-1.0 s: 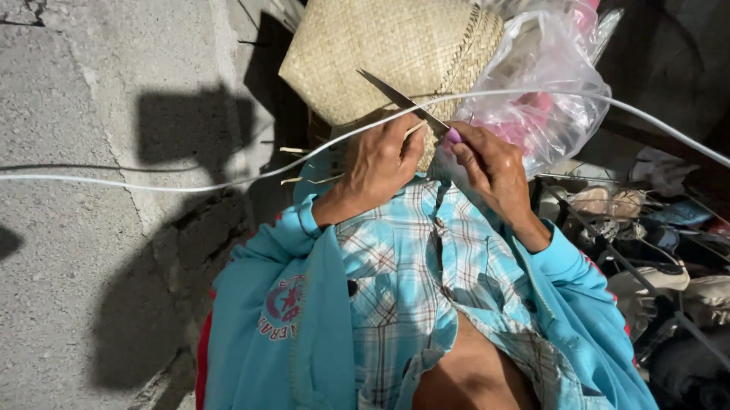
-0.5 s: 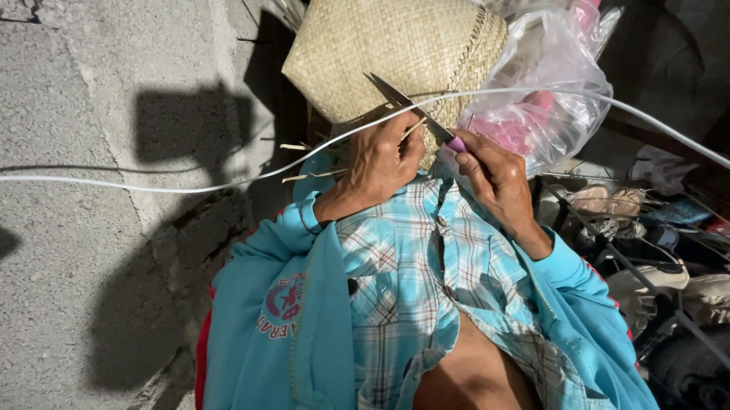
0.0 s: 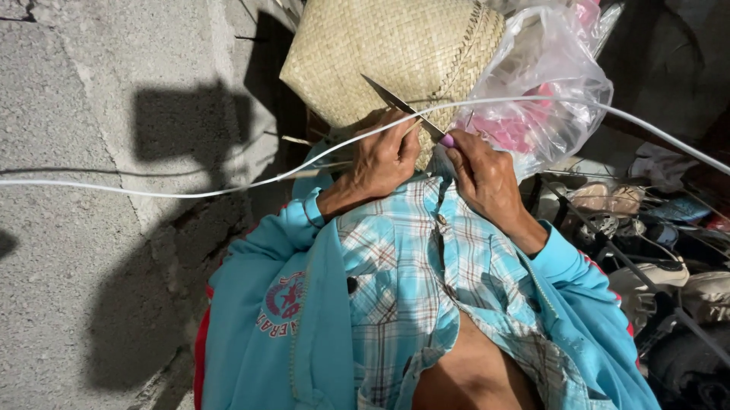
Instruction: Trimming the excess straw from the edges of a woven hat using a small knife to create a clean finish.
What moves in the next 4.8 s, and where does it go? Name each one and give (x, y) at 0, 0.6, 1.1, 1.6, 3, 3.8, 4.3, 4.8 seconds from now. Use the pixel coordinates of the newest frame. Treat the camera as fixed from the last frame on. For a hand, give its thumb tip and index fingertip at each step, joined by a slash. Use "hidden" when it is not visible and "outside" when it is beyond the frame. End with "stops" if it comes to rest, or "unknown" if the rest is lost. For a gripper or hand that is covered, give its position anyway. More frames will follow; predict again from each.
small knife with purple handle: (420, 117) (410, 116) (409, 117) (415, 123) (415, 124) (414, 130) stops
woven straw hat: (390, 61) (383, 63) (379, 62) (385, 65) (385, 66) (386, 66) (381, 68) (380, 73)
bunch of straw trimmings: (333, 159) (328, 155) (318, 160) stops
left hand: (416, 126)/(421, 119) (407, 127)/(413, 120) (406, 123)/(406, 118) (398, 134)/(403, 127) (405, 139)/(404, 127) (400, 143)/(403, 130) (398, 143)/(406, 136) (395, 143)/(400, 140)
right hand: (445, 152)/(444, 133) (436, 145)/(433, 131) (433, 144)/(432, 133) (447, 157)/(448, 148) (446, 158)/(448, 150) (446, 165)/(447, 159) (436, 157)/(441, 153) (444, 162)/(451, 158)

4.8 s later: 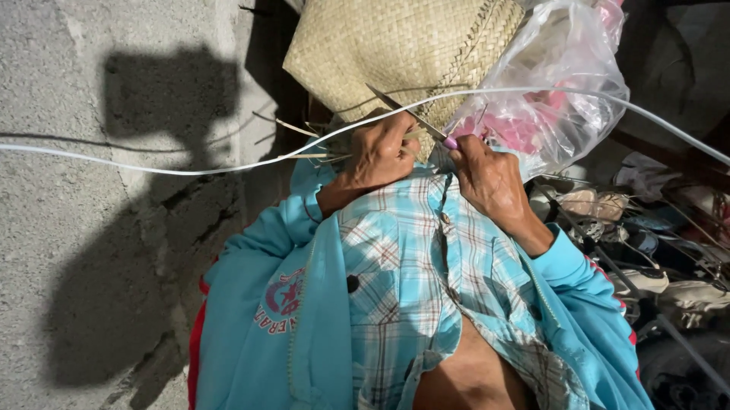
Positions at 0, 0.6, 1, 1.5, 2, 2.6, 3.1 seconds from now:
small knife with purple handle: (420, 122) (409, 120) (399, 117) (567, 113) (645, 104) (651, 54) outside
woven straw hat: (397, 57) (393, 57) (383, 55) (435, 32) (435, 32) (435, 32) (398, 24)
bunch of straw trimmings: (323, 148) (326, 146) (330, 147) (412, 124) hidden hidden hidden
left hand: (406, 132)/(412, 130) (404, 133)/(412, 133) (419, 141)/(428, 140) (559, 126)/(547, 136) (557, 48)/(559, 60) (588, 93)/(600, 95) (594, 97)/(599, 109)
right hand: (454, 156)/(461, 153) (440, 147)/(449, 142) (435, 156)/(442, 143) (560, 145)/(570, 151) (622, 135)/(623, 147) (608, 93)/(611, 117) (494, 2)/(510, 30)

